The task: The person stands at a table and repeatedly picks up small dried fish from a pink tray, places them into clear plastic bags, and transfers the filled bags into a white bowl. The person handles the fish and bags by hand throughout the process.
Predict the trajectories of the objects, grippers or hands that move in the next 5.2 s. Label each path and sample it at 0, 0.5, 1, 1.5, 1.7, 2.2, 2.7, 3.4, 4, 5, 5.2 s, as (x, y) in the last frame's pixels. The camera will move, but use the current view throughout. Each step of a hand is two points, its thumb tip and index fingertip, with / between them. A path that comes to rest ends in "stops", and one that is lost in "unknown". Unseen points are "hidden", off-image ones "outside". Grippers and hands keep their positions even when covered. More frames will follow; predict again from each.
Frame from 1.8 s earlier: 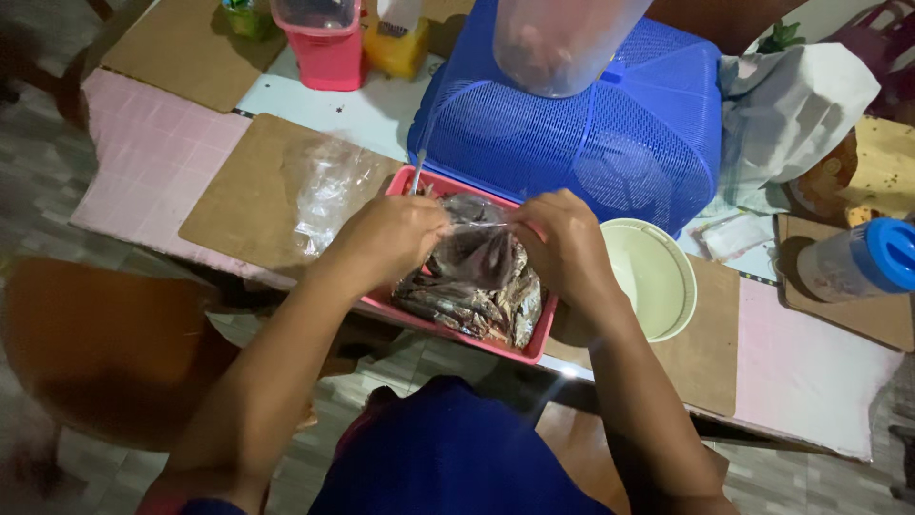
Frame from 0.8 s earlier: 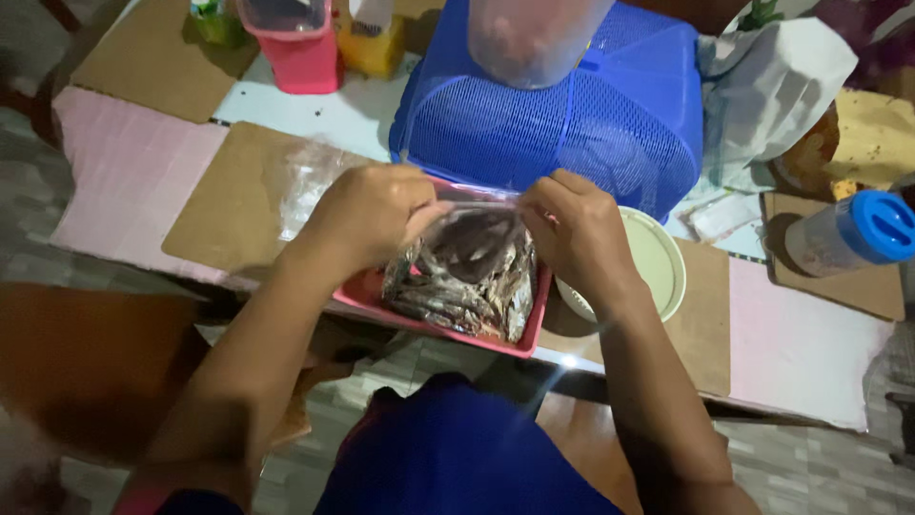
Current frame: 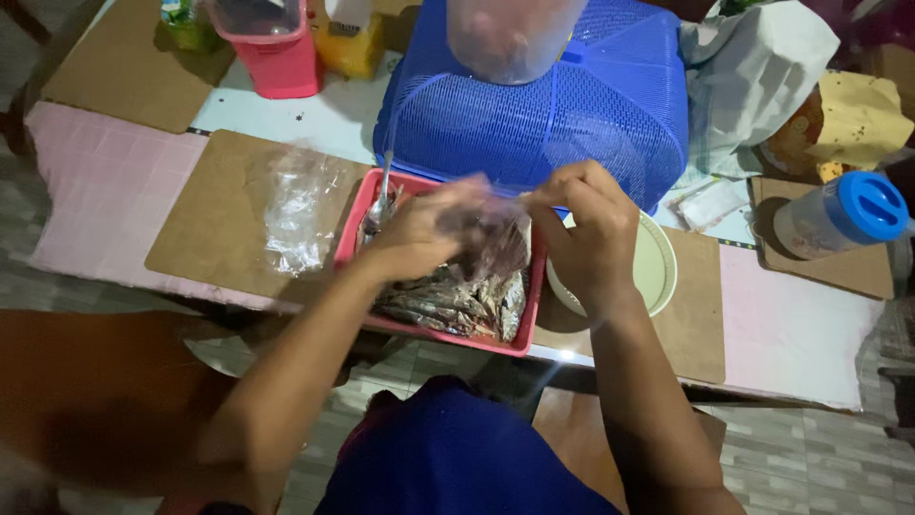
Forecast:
clear plastic bag of dried fish: (486, 236) (520, 257) (548, 257) (633, 240) (584, 245) (576, 257) stops
clear plastic bag: hidden hidden hidden hidden hidden hidden (305, 195) (276, 184) (366, 316) (347, 312) (383, 286)
left hand: (478, 236)/(486, 196) (500, 238)/(508, 227) (555, 223)/(567, 213) (632, 193)/(639, 191) (565, 204)/(570, 208) (517, 242)/(516, 231) (310, 261)/(312, 246) (233, 160)/(236, 153) (373, 343)/(383, 335) (421, 357)/(434, 338) (416, 393)/(418, 364)
right hand: (527, 203)/(536, 197) (575, 226)/(582, 201) (558, 282)/(567, 227) (631, 248)/(636, 230) (592, 247)/(599, 235) (588, 247)/(598, 222) (456, 282)/(455, 263) (401, 271)/(401, 260) (389, 263)/(373, 222) (376, 300)/(367, 286) (412, 276)/(418, 247)

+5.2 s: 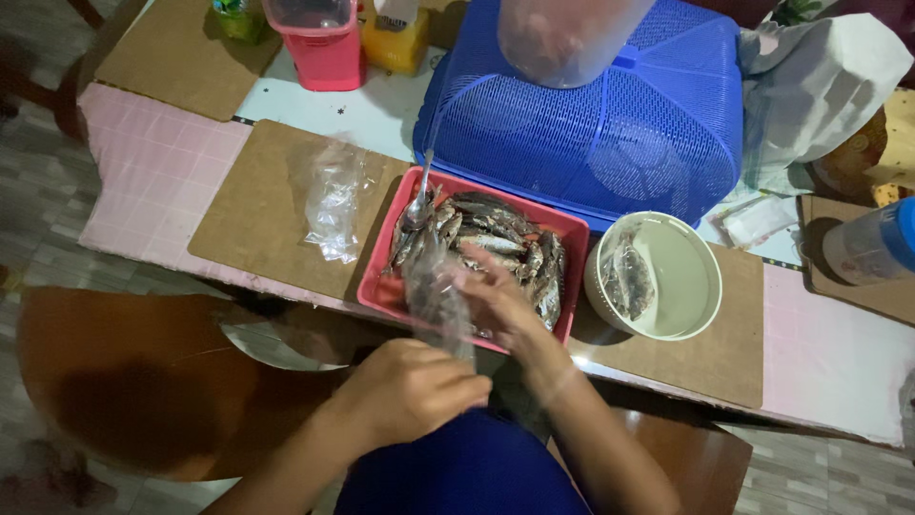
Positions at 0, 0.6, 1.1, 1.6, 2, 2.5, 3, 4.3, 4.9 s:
clear plastic bag: (440, 300) (503, 277) (488, 339) (474, 352) (471, 335) (470, 320) (499, 238) (447, 328) (415, 294)
left hand: (476, 414)/(477, 384) (486, 261)/(480, 241) (473, 321)/(472, 318) (473, 329)/(470, 326) (473, 315)/(478, 308) (451, 264)/(454, 263) (466, 213)/(487, 221) (423, 316)/(436, 312) (406, 310)/(399, 262)
right hand: (462, 285)/(465, 253) (528, 300)/(536, 257) (499, 339)/(508, 309) (483, 330)/(490, 318) (496, 321)/(493, 316) (497, 335)/(493, 330) (534, 231)/(513, 228) (467, 360)/(466, 340) (476, 306)/(473, 289)

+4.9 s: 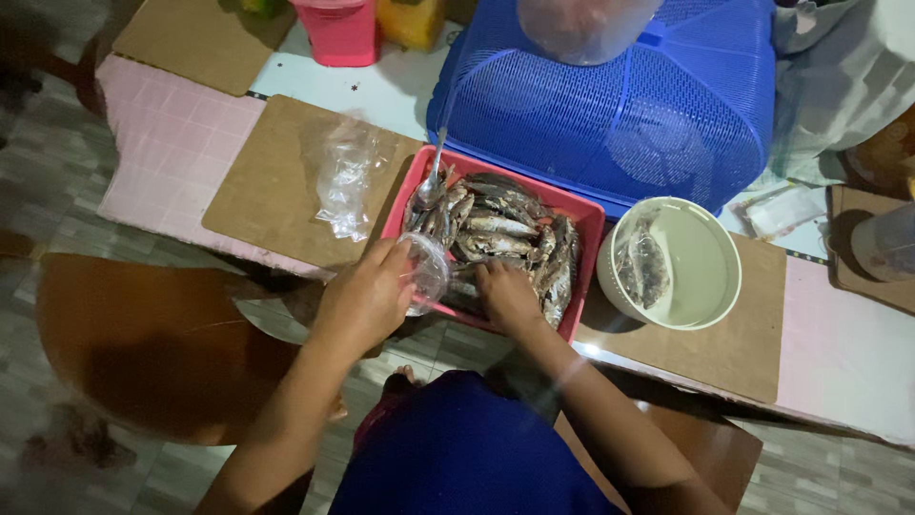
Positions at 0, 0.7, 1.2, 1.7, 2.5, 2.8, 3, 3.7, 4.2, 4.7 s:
clear plastic bag: (422, 273) (456, 280) (494, 285) (498, 282) (497, 285) (485, 291) (453, 284) (353, 260) (365, 260) (471, 263)
long dried fish: (475, 286) (548, 230) (539, 254) (513, 266) hidden hidden hidden hidden hidden hidden
long dried fish: hidden hidden hidden hidden hidden hidden hidden (430, 241) (433, 240) (551, 194)
left hand: (412, 289)/(406, 241) (430, 284)/(442, 238) (478, 299)/(469, 233) (484, 310)/(471, 233) (501, 318)/(501, 243) (474, 315)/(480, 243) (438, 318)/(440, 231) (350, 287)/(331, 216) (359, 283)/(341, 213) (449, 274)/(456, 194)
right hand: (485, 288)/(482, 271) (576, 229)/(573, 221) (541, 265)/(554, 241) (517, 284)/(529, 257) (511, 305)/(496, 290) (503, 315)/(498, 295) (513, 290)/(508, 282) (431, 227)/(445, 214) (439, 225)/(447, 212) (582, 182)/(592, 153)

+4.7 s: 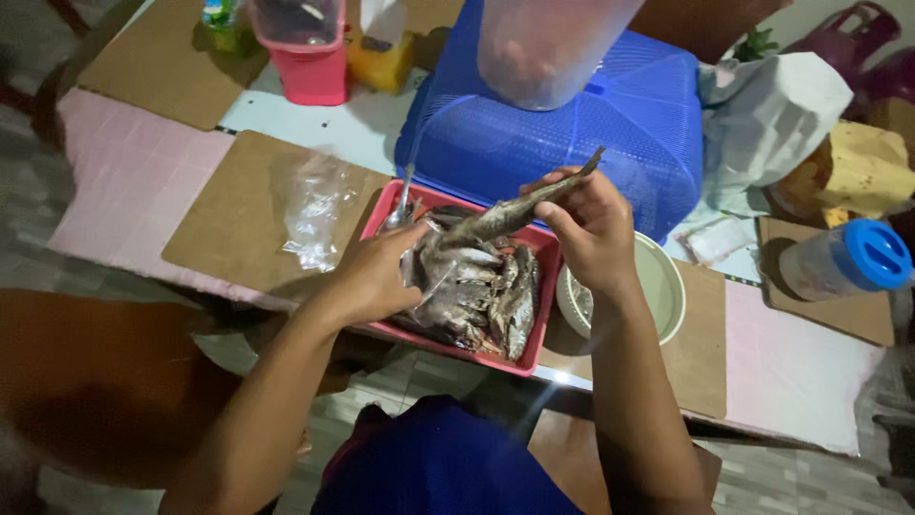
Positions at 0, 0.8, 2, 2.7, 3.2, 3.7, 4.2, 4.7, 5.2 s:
clear plastic bag: (440, 279) (460, 292) (398, 280) (415, 294) (448, 299) (454, 302) (470, 312) (477, 317) (466, 309)
long dried fish: (512, 213) (460, 267) hidden hidden hidden hidden hidden hidden hidden
pale dried fish: hidden hidden (504, 295) (521, 259) (501, 241) (522, 262) (505, 293) hidden hidden
left hand: (419, 289)/(426, 215) (447, 308)/(452, 230) (383, 301)/(386, 226) (405, 311)/(413, 240) (438, 309)/(448, 234) (445, 310)/(454, 236) (469, 321)/(470, 256) (485, 328)/(481, 264) (451, 317)/(460, 251)
right hand: (539, 203)/(547, 178) (463, 287)/(463, 248) (500, 300)/(513, 293) (542, 257)/(543, 247) (530, 233)/(530, 222) (523, 233)/(523, 218) (478, 286)/(479, 281) (476, 302)/(476, 311) (503, 291)/(503, 292)

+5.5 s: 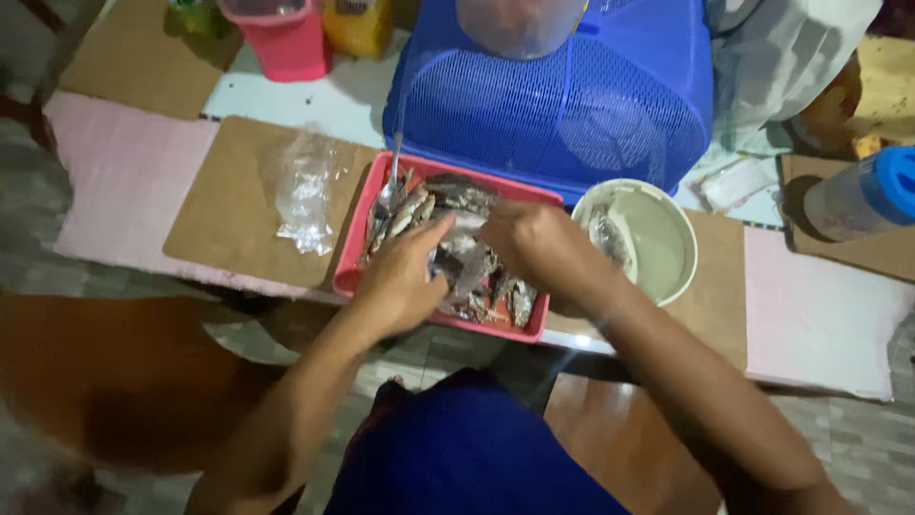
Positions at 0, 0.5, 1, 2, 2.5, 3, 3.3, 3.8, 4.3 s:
clear plastic bag: (460, 269) (436, 253) (372, 264) (348, 285) (350, 282) (372, 265) (408, 259) (460, 270) (463, 265)
small dark dried fish: hidden hidden hidden (382, 222) (381, 218) (434, 168) (475, 145) (491, 210) (460, 235)
left hand: (439, 274)/(451, 206) (403, 265)/(423, 200) (349, 283)/(343, 213) (333, 305)/(334, 235) (332, 301)/(333, 233) (366, 278)/(357, 214) (386, 267)/(403, 206) (445, 260)/(466, 219) (444, 258)/(464, 191)
right hand: (490, 242)/(491, 238) (469, 230)/(461, 218) (479, 242)/(480, 222) (396, 245)/(383, 228) (396, 229)/(391, 221) (457, 148)/(451, 139) (512, 112)/(504, 104) (524, 166)/(514, 165) (466, 239)/(463, 226)

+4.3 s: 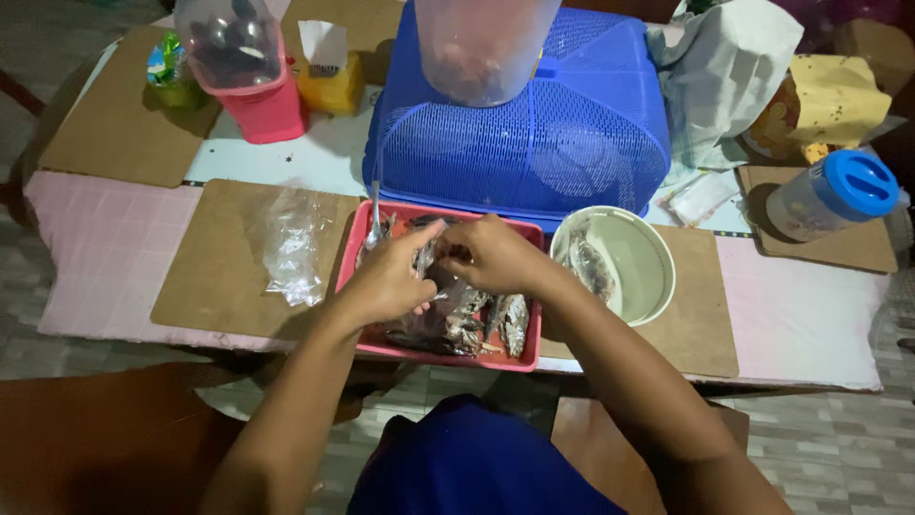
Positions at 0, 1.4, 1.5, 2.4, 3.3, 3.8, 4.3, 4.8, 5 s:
clear plastic bag: (446, 290) (444, 250) (446, 246) (374, 265) (335, 293) (317, 303) (371, 288) (517, 283) (518, 250)
left hand: (427, 286)/(442, 220) (415, 243)/(435, 175) (403, 245)/(423, 187) (338, 276)/(352, 216) (304, 298)/(305, 244) (284, 322)/(287, 261) (345, 298)/(358, 250) (484, 266)/(509, 222) (487, 227)/(498, 182)
right hand: (447, 266)/(443, 254) (484, 223)/(479, 220) (482, 225)/(481, 223) (490, 276)/(496, 275) (474, 286)/(477, 278) (477, 299)/(475, 290) (463, 334)/(470, 285) (542, 247)/(542, 222) (547, 209)/(546, 193)

